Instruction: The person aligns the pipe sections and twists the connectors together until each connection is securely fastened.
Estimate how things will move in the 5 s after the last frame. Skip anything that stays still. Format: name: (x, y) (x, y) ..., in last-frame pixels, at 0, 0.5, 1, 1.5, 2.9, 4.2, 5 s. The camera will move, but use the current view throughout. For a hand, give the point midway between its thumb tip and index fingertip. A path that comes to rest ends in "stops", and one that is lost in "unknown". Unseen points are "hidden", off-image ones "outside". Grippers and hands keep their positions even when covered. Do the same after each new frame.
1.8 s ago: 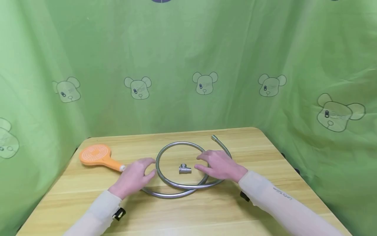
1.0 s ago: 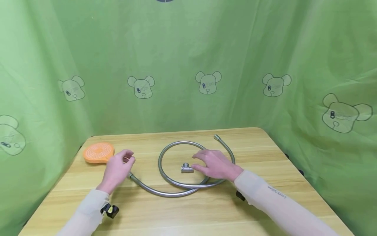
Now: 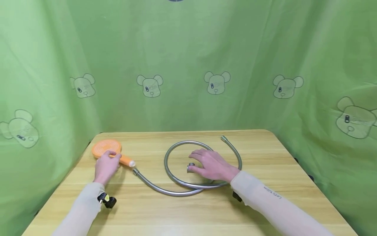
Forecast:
right hand: (198, 162) (195, 162) (186, 165) (181, 166) (163, 169) (165, 172) (175, 168)

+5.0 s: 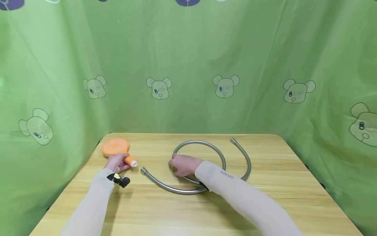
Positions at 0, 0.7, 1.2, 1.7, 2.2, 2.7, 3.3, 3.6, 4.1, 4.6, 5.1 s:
right hand: (182, 170) (181, 167) (177, 168) (171, 169) (164, 170) (162, 174) (162, 177) (162, 176) (162, 176) (161, 175) (161, 171)

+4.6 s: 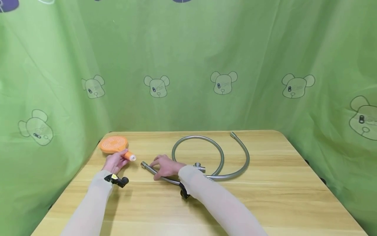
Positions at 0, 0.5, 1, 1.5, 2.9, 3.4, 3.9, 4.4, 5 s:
right hand: (161, 173) (160, 169) (159, 166) (157, 162) (153, 153) (153, 153) (153, 151) stops

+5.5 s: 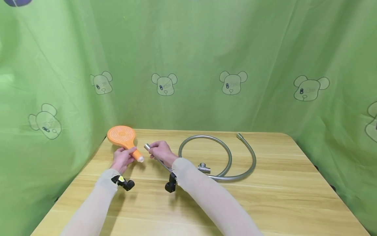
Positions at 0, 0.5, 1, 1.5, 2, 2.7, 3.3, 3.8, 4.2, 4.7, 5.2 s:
orange shower head: (124, 139) (124, 139) (119, 138) (114, 136) (113, 134) (113, 134) (112, 132) (111, 134) stops
left hand: (144, 147) (144, 147) (141, 145) (137, 142) stops
right hand: (158, 150) (157, 149) (156, 151) (154, 155) stops

